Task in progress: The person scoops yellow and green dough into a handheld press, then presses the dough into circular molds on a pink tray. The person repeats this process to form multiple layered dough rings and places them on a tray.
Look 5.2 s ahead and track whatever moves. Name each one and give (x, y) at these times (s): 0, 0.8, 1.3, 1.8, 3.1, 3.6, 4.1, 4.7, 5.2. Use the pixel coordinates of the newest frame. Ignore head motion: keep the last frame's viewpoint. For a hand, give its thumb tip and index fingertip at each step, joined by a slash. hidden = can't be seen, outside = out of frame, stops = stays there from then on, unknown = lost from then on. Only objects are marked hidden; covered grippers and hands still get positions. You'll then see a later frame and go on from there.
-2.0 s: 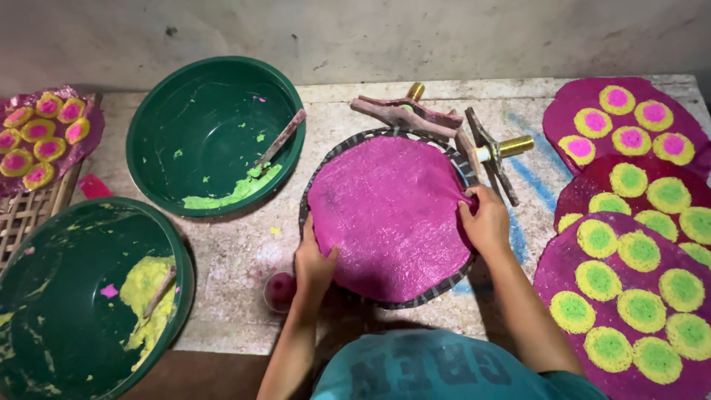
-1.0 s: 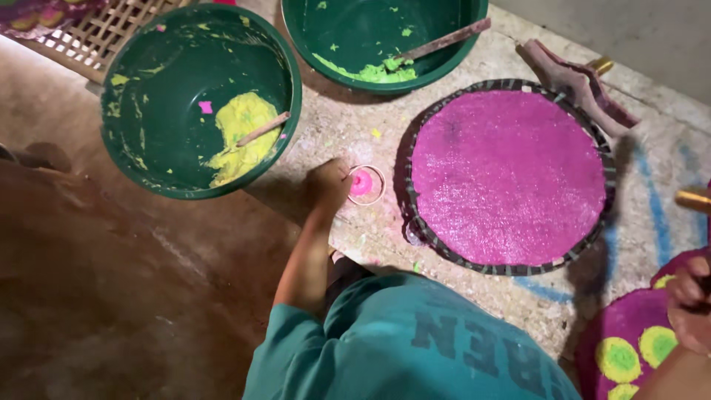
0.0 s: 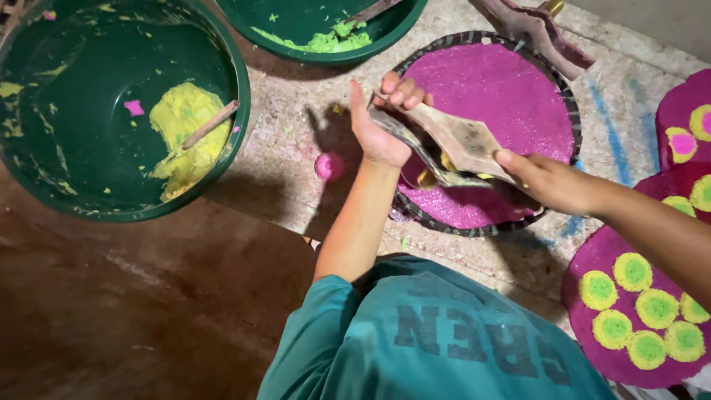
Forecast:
wooden dough press with brass nozzle: (461, 147) (434, 135) (532, 137) (622, 171) (91, 169) (34, 149) (27, 158) (58, 134) (131, 128)
thin ring mold: (428, 171) (419, 166) (420, 167) (435, 121) (411, 108) stops
wooden spatula with yellow dough: (210, 126) (210, 126) (210, 126) (210, 126) (210, 126) (224, 118) (231, 126) (241, 138) hidden
lump of yellow dough: (191, 133) (191, 133) (191, 133) (191, 133) hidden (228, 133) (224, 137) (183, 138) (177, 138)
left hand: (349, 81)/(384, 96) (344, 71)/(367, 91) (434, 161)/(414, 113) (439, 159)/(427, 79) (125, 219)/(151, 197) (80, 138)/(39, 129) (67, 142)/(9, 132) (103, 140)/(46, 121) (172, 138)/(141, 102)
right hand: (502, 156)/(506, 196) (466, 152)/(468, 155) (576, 155)/(557, 187) (636, 220)/(577, 212) (156, 62)/(89, 37) (242, 111)/(238, 112) (225, 124)/(226, 120) (231, 141)/(213, 132) (160, 136)/(144, 126)

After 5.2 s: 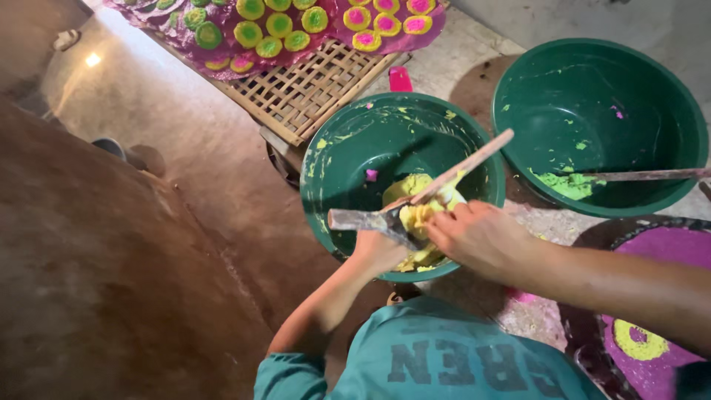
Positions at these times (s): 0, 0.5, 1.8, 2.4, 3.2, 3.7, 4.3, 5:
round pink mat: (672, 317) (672, 317) (672, 317) (672, 317) (672, 317) (668, 341) (692, 348) outside
round black perforated tray: (669, 314) (669, 314) (669, 314) (669, 314) (669, 314) (666, 341) (689, 346) outside
wooden dough press with brass nozzle: (405, 213) (404, 218) (366, 161) (514, 251) outside outside outside outside
wooden spatula with yellow dough: hidden hidden (417, 195) (417, 213) (417, 235) stops
left hand: (426, 231)/(416, 198) (416, 232)/(410, 191) (384, 176)/(365, 144) (476, 293)/(492, 277) outside/(625, 398) (565, 265)/(569, 249) (583, 342)/(597, 308) (660, 264)/outside
right hand: (449, 238)/(440, 226) (449, 241)/(446, 233) (437, 211)/(425, 187) (613, 235)/(549, 168) outside outside outside outside

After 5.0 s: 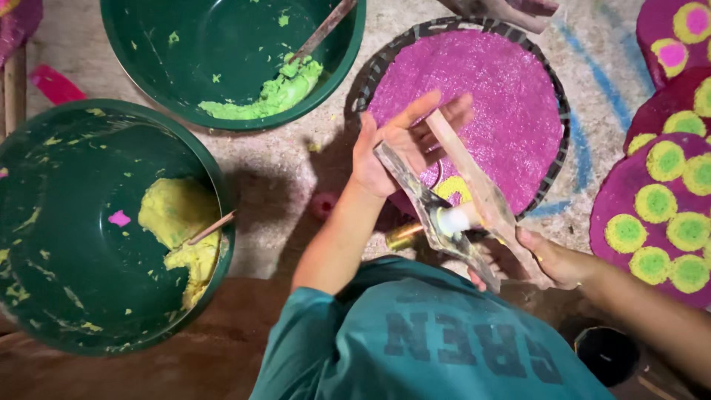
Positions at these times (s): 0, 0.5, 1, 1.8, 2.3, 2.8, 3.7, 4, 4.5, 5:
round pink mat: (467, 122) (467, 122) (467, 122) (467, 122) (467, 122) (477, 137) (466, 133) stops
round black perforated tray: (464, 120) (464, 120) (464, 120) (464, 120) (464, 120) (472, 133) (464, 130) stops
wooden dough press with brass nozzle: (461, 211) (449, 158) (451, 147) (542, 148) (600, 165) (595, 167) (440, 141) (446, 137) (429, 139) (565, 133)
thin ring mold: (423, 172) (423, 172) (423, 172) (410, 179) (407, 126) (413, 152) (413, 152) (413, 152) (413, 152) (414, 159)
left hand: (364, 121)/(434, 100) (347, 85)/(366, 83) (359, 71)/(373, 77) (428, 170)/(424, 111) (409, 146)/(395, 85) (405, 169)/(412, 159) (330, 63)/(361, 84) (348, 73)/(369, 92) (337, 71)/(355, 93) (411, 189)/(415, 123)
right hand: (518, 224)/(481, 240) (498, 171)/(488, 212) (489, 165)/(494, 191) (600, 174)/(548, 178) (655, 214)/(569, 186) (647, 216)/(578, 208) (474, 152)/(478, 182) (479, 147)/(482, 161) (460, 149)/(458, 163) (609, 176)/(554, 197)

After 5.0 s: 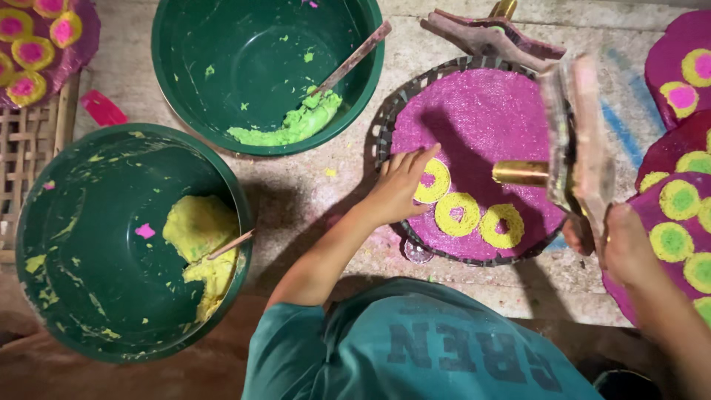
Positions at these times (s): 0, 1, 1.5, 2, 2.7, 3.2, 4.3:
wooden dough press with brass nozzle: (578, 161) (434, 379) (179, 391) (54, 344) (61, 341) (166, 282) (127, 299)
thin ring mold: (429, 180) (420, 142) stops
wooden spatula with yellow dough: (229, 246) (229, 246) (229, 246) (225, 243) (266, 268) (199, 246) hidden
left hand: (425, 210)/(431, 146) (398, 383)/(431, 348) (171, 391)/(197, 358) (104, 339)/(42, 341) (92, 320)/(23, 335) (182, 292)/(131, 266) (144, 303)/(80, 282)
right hand: (622, 205)/(568, 224) (501, 396)/(498, 324) (350, 390)/(328, 352) (222, 250)/(194, 239) (285, 272)/(248, 274) (214, 254)/(204, 243) (168, 313)/(139, 309)

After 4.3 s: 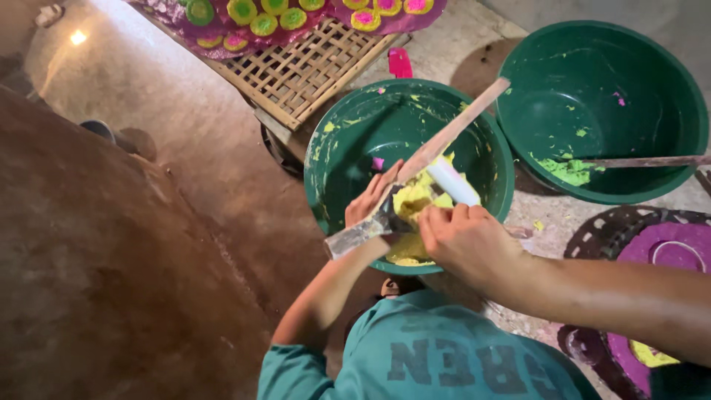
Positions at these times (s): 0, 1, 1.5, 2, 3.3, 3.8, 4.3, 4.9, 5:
round pink mat: (672, 300) (672, 300) (672, 300) (672, 300) (695, 321) (669, 327) (685, 322) stops
round black perforated tray: (669, 298) (669, 298) (669, 298) (669, 298) (689, 318) (661, 323) (678, 320) stops
wooden dough press with brass nozzle: (405, 198) (352, 138) (533, 247) (644, 397) outside outside outside (699, 352) (696, 336)
thin ring mold: (678, 262) (678, 262) (678, 262) (678, 262) (678, 262) (678, 262) (629, 313) (611, 312) (608, 312)
wooden spatula with yellow dough: hidden (426, 220) (436, 226) (445, 231) stops
left hand: (403, 210)/(402, 164) (366, 148)/(350, 123) (494, 296)/(520, 278) outside/(649, 391) (586, 303)/(584, 257) (561, 313)/(546, 260) (598, 335)/(610, 325) (671, 236)/(707, 249) (657, 225)/(678, 237)
right hand: (450, 230)/(436, 211) (446, 233)/(433, 213) (672, 239)/(635, 169) outside outside outside outside outside outside

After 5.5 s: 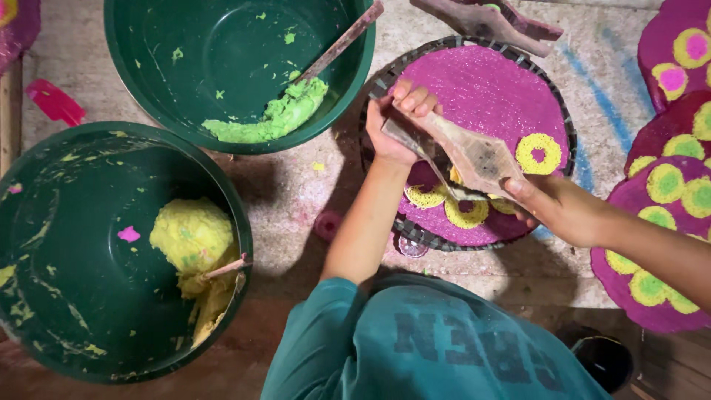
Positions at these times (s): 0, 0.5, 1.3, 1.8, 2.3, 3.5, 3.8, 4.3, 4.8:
round black perforated tray: (471, 142) (471, 142) (471, 142) (474, 157) stops
wooden dough press with brass nozzle: (472, 164) (452, 171) (612, 196) (605, 197) (604, 198) (522, 192) (467, 176) (448, 161) (422, 156)
thin ring mold: (424, 186) (424, 186) (435, 168) (415, 151) (412, 157) (421, 179) (417, 179) (411, 178) (411, 178)
left hand: (374, 99)/(396, 101) (366, 101)/(380, 109) (434, 201)/(421, 127) (374, 169)/(374, 139) (403, 135)/(399, 124) (438, 191)/(430, 156) (357, 94)/(397, 111) (345, 101)/(369, 117) (317, 92)/(342, 114)
right hand: (508, 183)/(509, 203) (492, 189)/(491, 214) (679, 255)/(582, 223) (663, 256)/(572, 237) (664, 258)/(574, 225) (557, 221)/(519, 242) (506, 181)/(496, 220) (482, 173)/(488, 192) (451, 170)/(448, 166)

